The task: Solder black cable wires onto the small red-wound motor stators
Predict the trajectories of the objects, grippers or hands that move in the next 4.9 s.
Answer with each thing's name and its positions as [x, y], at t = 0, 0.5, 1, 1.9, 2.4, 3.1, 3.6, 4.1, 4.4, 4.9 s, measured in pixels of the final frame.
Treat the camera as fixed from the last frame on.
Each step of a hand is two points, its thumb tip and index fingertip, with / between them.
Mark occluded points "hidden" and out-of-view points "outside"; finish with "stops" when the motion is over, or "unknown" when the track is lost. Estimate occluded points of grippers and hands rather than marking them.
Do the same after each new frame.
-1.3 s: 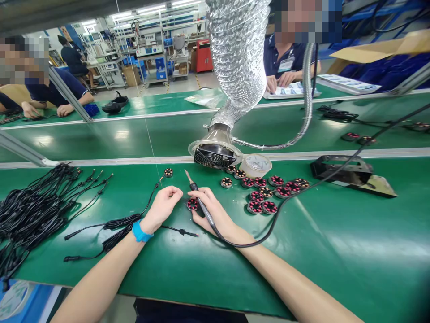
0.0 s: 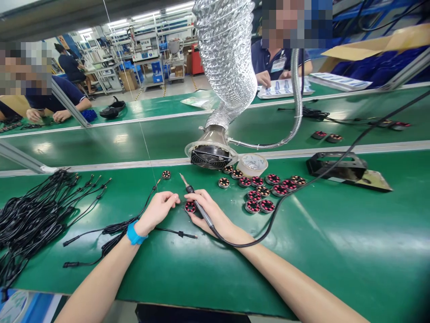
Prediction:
soldering iron: [200, 208] [197, 210] [275, 219] [424, 185] [422, 185] [404, 187] [402, 189] [389, 199] [328, 213] [216, 207]
copper-wound motor stator: [334, 138] [334, 138] [334, 138] hidden hidden hidden [253, 207] [241, 204] stops
red-wound motor stator: [319, 135] [319, 135] [319, 135] hidden hidden hidden [245, 192] [232, 193] stops
left hand: [181, 196]/[181, 205] [186, 202]/[182, 209] [201, 208]/[207, 203] [320, 129]/[302, 126] [310, 136]/[293, 134] [320, 138]/[304, 137] [272, 213]/[264, 208] [216, 190]/[208, 185] [169, 190]/[167, 192] [190, 228]/[192, 231]
right hand: [194, 214]/[185, 197] [193, 215]/[186, 197] [259, 203]/[250, 195] [422, 170]/[428, 156] [417, 173]/[428, 157] [407, 172]/[404, 159] [391, 173]/[387, 163] [377, 181]/[381, 167] [305, 200]/[306, 189] [207, 200]/[198, 193]

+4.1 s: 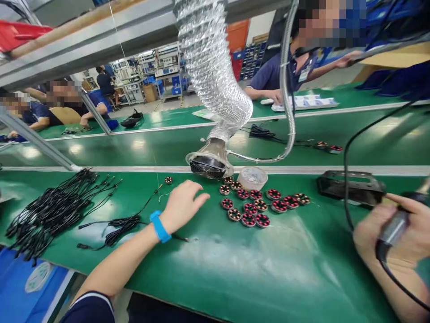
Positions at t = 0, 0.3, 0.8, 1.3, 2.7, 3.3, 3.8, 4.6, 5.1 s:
soldering iron: [396, 226] [315, 231] [204, 212] [200, 215] [198, 217] [199, 218] [194, 219] [213, 221] [211, 221]
black cable: [119, 234] [119, 234] [119, 234] [118, 235] [118, 235] [133, 228] [118, 233] stops
left hand: [207, 196]/[202, 192] [168, 194]/[168, 195] [180, 229]/[182, 232] [181, 223]/[179, 225] [182, 211]/[181, 217] [186, 218]/[185, 224] [184, 211]/[179, 216] [178, 205]/[176, 208] [179, 204]/[176, 208]
right hand: [382, 206]/[388, 191] [295, 216]/[295, 205] [197, 205]/[190, 197] [189, 213]/[187, 201] [185, 214]/[186, 203] [186, 215]/[185, 204] [188, 214]/[182, 205] [196, 212]/[192, 211] [195, 212]/[191, 212]

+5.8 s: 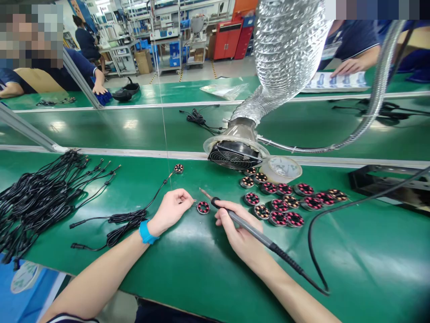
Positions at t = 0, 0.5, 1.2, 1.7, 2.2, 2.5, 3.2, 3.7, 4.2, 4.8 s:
soldering iron: [243, 223] [209, 205] [206, 210] [240, 227] [243, 235] [241, 235] [247, 236] [225, 223] [208, 215] [209, 219]
left hand: [195, 201]/[192, 205] [195, 202]/[194, 206] [195, 200]/[196, 206] [191, 203]/[191, 209] [193, 205]/[193, 211] [192, 205]/[194, 211] [193, 205]/[193, 212] [194, 205]/[194, 211] [196, 203]/[196, 210] [192, 210]/[193, 213]
right hand: [221, 209]/[214, 205] [203, 201]/[193, 191] [199, 204]/[189, 195] [220, 211]/[214, 207] [223, 220]/[215, 223] [221, 220]/[213, 222] [225, 221]/[217, 221] [211, 209]/[203, 200] [200, 207]/[191, 194] [201, 209]/[192, 198]

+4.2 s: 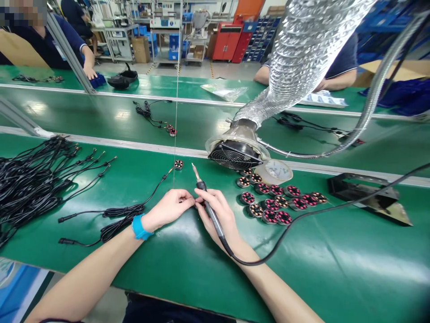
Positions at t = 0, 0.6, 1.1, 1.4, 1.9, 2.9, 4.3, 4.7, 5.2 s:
soldering iron: [211, 212] [211, 215] [208, 214] [223, 219] [249, 240] [252, 235] [215, 210] stops
right hand: [202, 203]/[195, 191] [203, 206]/[196, 194] [201, 208]/[193, 196] [212, 207]/[206, 198] [228, 222]/[219, 224] [231, 219]/[221, 220] [204, 206]/[201, 190] stops

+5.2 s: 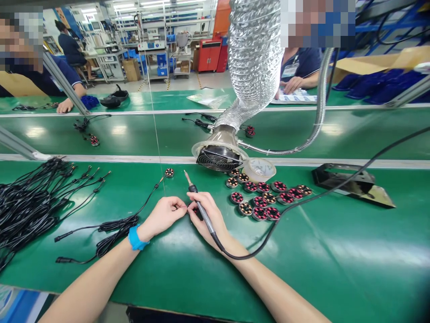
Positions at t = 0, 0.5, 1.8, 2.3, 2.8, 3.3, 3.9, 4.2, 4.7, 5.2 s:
soldering iron: [203, 211] [203, 211] [204, 212] [201, 216] [201, 220] [219, 215] [225, 226] [223, 222] [219, 212] [218, 218]
copper-wound motor stator: [169, 172] [169, 172] [169, 172] [169, 172] [169, 172] [169, 172] [172, 172] [169, 169] [189, 122] [128, 134]
red-wound motor stator: [193, 210] [194, 210] [196, 210] [194, 211] [191, 213] [199, 212] [181, 184] [175, 176] [195, 127] [137, 141]
black cable: [117, 224] [117, 224] [117, 224] [117, 224] [117, 224] [117, 224] [102, 229] [126, 224] [162, 171] [159, 168]
black cable: [110, 243] [110, 243] [110, 243] [109, 242] [110, 242] [109, 243] [146, 228] [131, 227] [165, 173] [164, 171]
left hand: [189, 209]/[187, 213] [187, 211]/[187, 213] [186, 213]/[185, 215] [187, 214]/[185, 217] [190, 204]/[185, 211] [189, 201]/[181, 195] [180, 192]/[174, 184] [174, 188]/[173, 179] [195, 143]/[193, 137] [174, 153]/[158, 158]
right hand: [193, 209]/[186, 195] [194, 209]/[187, 196] [194, 210]/[189, 195] [194, 212]/[187, 199] [194, 215]/[186, 204] [211, 207]/[204, 195] [214, 210]/[207, 201] [215, 209]/[208, 201] [213, 208]/[206, 198] [212, 209]/[204, 200]

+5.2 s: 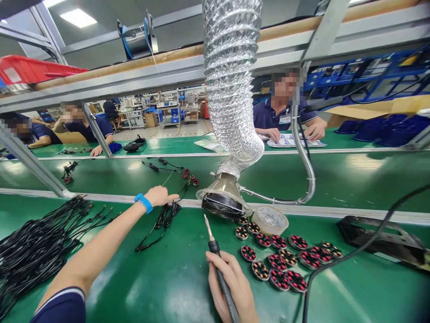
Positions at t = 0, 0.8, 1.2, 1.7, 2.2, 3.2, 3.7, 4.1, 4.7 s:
soldering iron: [222, 280] [220, 286] [214, 283] [227, 288] [290, 319] [270, 319] [247, 308] stops
black cable: [165, 214] [133, 182] [108, 192] stops
black cable: [169, 218] [134, 185] [111, 194] stops
copper-wound motor stator: [260, 270] [260, 270] [260, 270] [260, 270] [260, 270] [251, 283] [226, 279] stops
black cable: hidden hidden hidden [68, 255] [61, 275] [96, 278] [132, 288] [139, 265] [140, 261]
black cable: hidden hidden hidden [55, 267] [39, 292] [68, 299] [109, 318] [122, 317] [122, 317]
left hand: [180, 196]/[166, 200] [139, 197]/[141, 180] [94, 231]/[96, 230] [98, 238]/[99, 238] [104, 254]/[102, 253] [129, 294]/[125, 284] [177, 306]/[175, 296] [139, 270]/[138, 244] [139, 269]/[134, 267]
right hand: [216, 267]/[206, 255] [207, 268]/[202, 256] [203, 268]/[199, 257] [210, 265]/[207, 253] [274, 309]/[260, 278] [255, 305]/[244, 289] [234, 302]/[221, 281] [233, 301]/[223, 276] [234, 299]/[224, 277]

